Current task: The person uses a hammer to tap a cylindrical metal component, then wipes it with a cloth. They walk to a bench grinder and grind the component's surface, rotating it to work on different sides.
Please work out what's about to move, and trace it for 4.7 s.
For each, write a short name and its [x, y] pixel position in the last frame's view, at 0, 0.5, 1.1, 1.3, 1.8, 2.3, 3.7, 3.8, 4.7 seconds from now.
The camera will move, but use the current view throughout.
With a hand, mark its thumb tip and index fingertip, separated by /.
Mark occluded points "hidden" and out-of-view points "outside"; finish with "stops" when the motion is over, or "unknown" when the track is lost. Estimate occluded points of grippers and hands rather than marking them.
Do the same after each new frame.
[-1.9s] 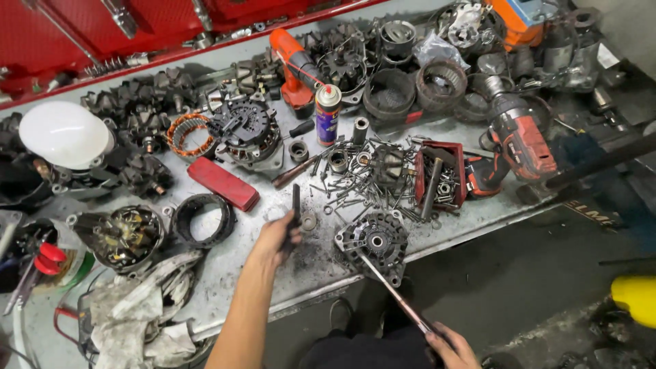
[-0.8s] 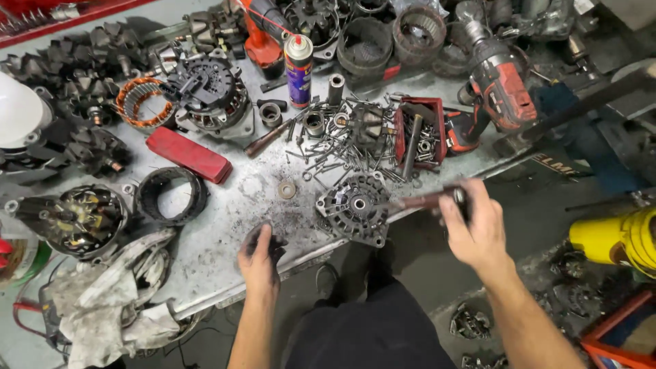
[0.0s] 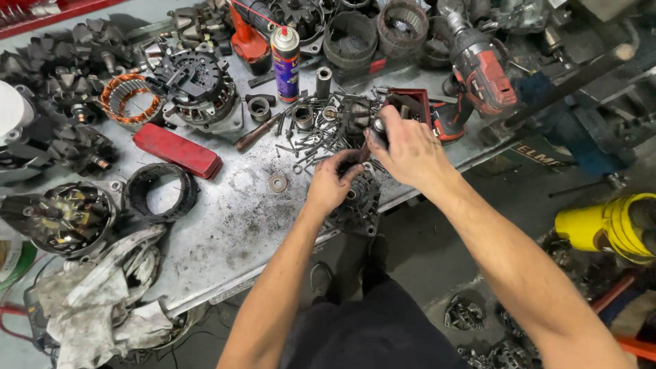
long screwdriver with reddish-brown handle: [367, 150] [354, 150] [355, 152] [352, 161] [358, 156] [356, 151] [364, 170] [363, 173] [372, 170]
left hand: [363, 169]/[362, 157] [365, 176]/[354, 157] [356, 181]/[350, 156] [352, 183]/[349, 159] [362, 181]/[353, 154] [356, 181]/[350, 150] [373, 190]/[362, 173] [365, 190]/[358, 171] [379, 191]/[363, 171]
right hand: [372, 132]/[382, 122] [368, 151]/[366, 129] [354, 154]/[362, 134] [363, 158]/[355, 134] [356, 152]/[354, 136] [355, 165]/[352, 122] [377, 158]/[374, 153] [370, 170]/[366, 160] [374, 161]/[392, 141]

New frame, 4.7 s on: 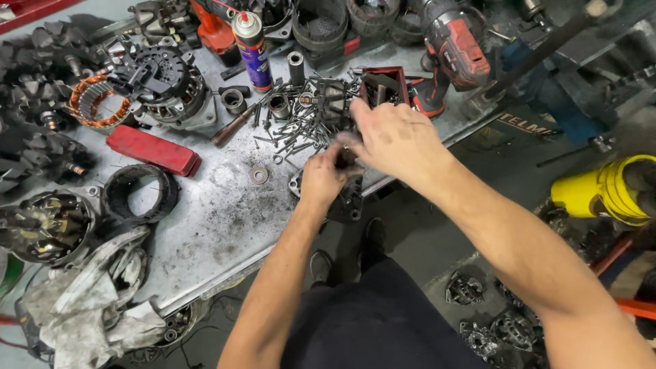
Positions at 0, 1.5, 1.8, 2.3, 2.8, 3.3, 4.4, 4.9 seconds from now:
long screwdriver with reddish-brown handle: [346, 155] [345, 167] [345, 172] [342, 171] [343, 177] [343, 171] [432, 186] [444, 176]
left hand: [359, 176]/[342, 157] [348, 190]/[342, 180] [341, 194]/[339, 180] [356, 194]/[345, 175] [347, 196]/[343, 187] [350, 196]/[338, 175] [362, 224]/[350, 222] [351, 236]/[339, 223]
right hand: [343, 145]/[361, 124] [350, 160]/[353, 143] [344, 163]/[367, 144] [351, 164]/[351, 154] [343, 184]/[343, 168] [348, 169]/[344, 161] [448, 216]/[461, 201] [465, 204]/[465, 183]

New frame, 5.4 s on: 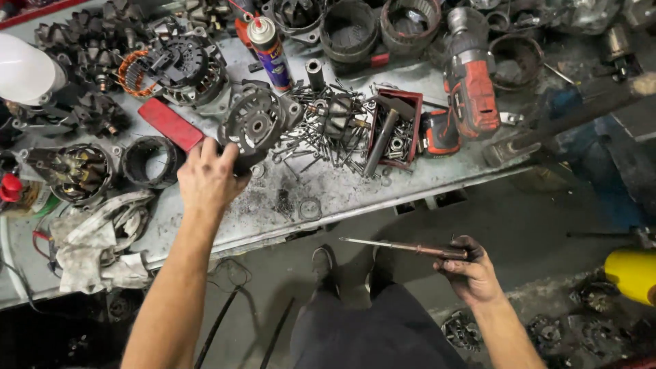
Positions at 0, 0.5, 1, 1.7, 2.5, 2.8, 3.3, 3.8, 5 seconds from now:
long screwdriver with reddish-brown handle: [410, 247] [410, 249] [361, 236] [336, 198] [292, 151] stops
grey vented alternator end housing: [256, 125] [215, 141] [197, 211] [190, 229] [186, 243] [190, 243] [256, 230] [306, 206] [262, 228]
thin metal bearing retainer ring plate: [309, 209] [309, 209] [309, 209] [309, 209] [309, 209] [309, 218] [358, 240] [385, 244] [197, 264]
dirty white cloth rag: [97, 246] [97, 246] [97, 246] [97, 246] [97, 246] [97, 246] [97, 246] [97, 246] [82, 266]
left hand: [242, 173]/[229, 153] [230, 185]/[209, 164] [221, 233]/[226, 229] [217, 257]/[226, 251] [212, 268]/[224, 259] [217, 269]/[230, 263] [276, 266]/[283, 260] [332, 242]/[336, 233] [81, 234]/[70, 231]
right hand: [452, 269]/[459, 242] [441, 281]/[439, 262] [384, 278]/[387, 269] [346, 244]/[344, 224] [322, 230]/[322, 211] [322, 230]/[325, 226] [373, 250]/[375, 247] [403, 253]/[403, 250] [212, 267]/[220, 257]

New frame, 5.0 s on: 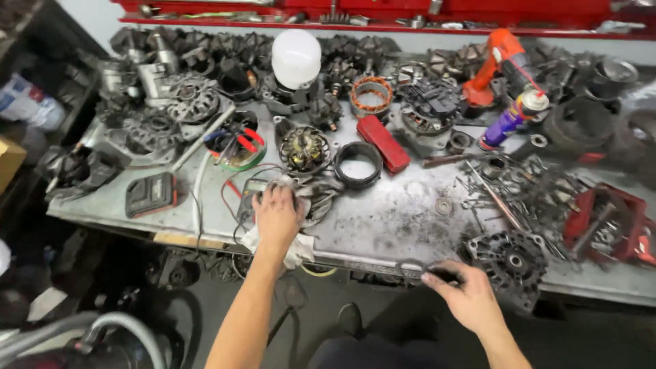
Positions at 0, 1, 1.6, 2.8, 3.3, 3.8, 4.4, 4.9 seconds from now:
dirty white cloth rag: [282, 228] [374, 275] [368, 287] [389, 281] [377, 288] [383, 283] [393, 282] [404, 281]
left hand: [300, 200]/[290, 194] [370, 267]/[365, 243] [358, 266]/[370, 270] [372, 278]/[372, 248] [363, 272]/[366, 260] [370, 275]/[368, 260] [369, 261]/[352, 240] [349, 251]/[356, 253]
right hand: [429, 279]/[432, 272] [392, 273]/[395, 264] [394, 267]/[392, 263] [398, 309]/[410, 288] [385, 303]/[400, 291] [394, 304]/[410, 298] [416, 299]/[418, 279] [435, 287]/[440, 263]

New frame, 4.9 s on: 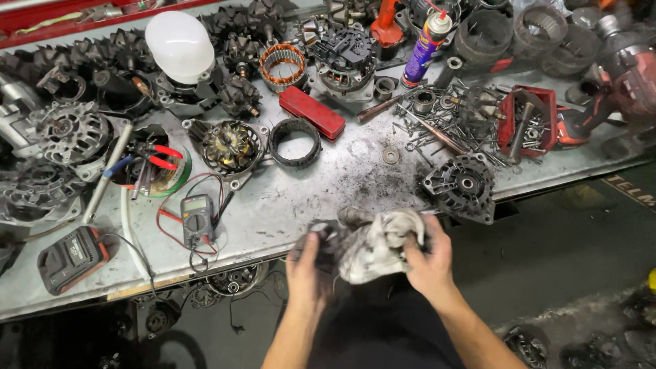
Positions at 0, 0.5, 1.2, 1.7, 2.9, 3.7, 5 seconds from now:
thin metal bearing retainer ring plate: hidden [331, 230] hidden hidden [330, 258] hidden hidden
dirty white cloth rag: [377, 246] [384, 251] [355, 247] [357, 245] [388, 263] [359, 280] [367, 263]
left hand: [315, 238]/[323, 237] [307, 228]/[335, 204] [329, 224]/[359, 217] [316, 226]/[351, 218] [326, 247]/[321, 236] [334, 249]/[337, 252] [344, 237]/[347, 249]
right hand: [407, 241]/[405, 216] [381, 236]/[389, 214] [347, 286]/[340, 235] [348, 289]/[336, 247] [402, 236]/[398, 225] [369, 282]/[345, 252] [375, 278]/[358, 246]

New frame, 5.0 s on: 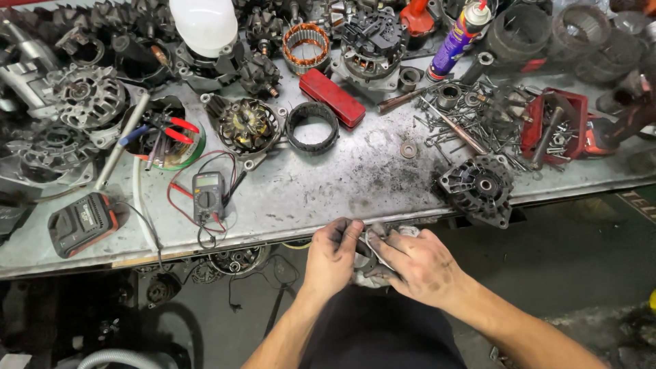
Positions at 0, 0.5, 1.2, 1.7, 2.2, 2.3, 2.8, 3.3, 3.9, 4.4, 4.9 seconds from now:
thin metal bearing retainer ring plate: hidden [364, 242] [361, 235] [353, 232] [355, 243] [352, 246] [345, 244] [337, 261] [330, 278] [444, 298] [581, 358]
dirty white cloth rag: [379, 254] [382, 267] [387, 254] [373, 261] [384, 254] [390, 258] [396, 269] [362, 247] [352, 177] [362, 178] hidden
left hand: [358, 226]/[360, 238] [359, 224]/[361, 235] [349, 219]/[357, 231] [341, 224]/[349, 232] [341, 227]/[354, 234] [340, 226]/[347, 230] [312, 228]/[337, 225] [326, 233]/[357, 229] [315, 258]/[327, 257] [444, 270]/[452, 279] [580, 351]/[586, 350]
right hand: [386, 270]/[371, 236] [383, 275]/[384, 247] [376, 261]/[374, 244] [371, 269]/[368, 238] [378, 270]/[381, 258] [386, 266]/[394, 252] [399, 267]/[402, 245] [356, 293]/[345, 276] [397, 222]/[409, 178] unknown

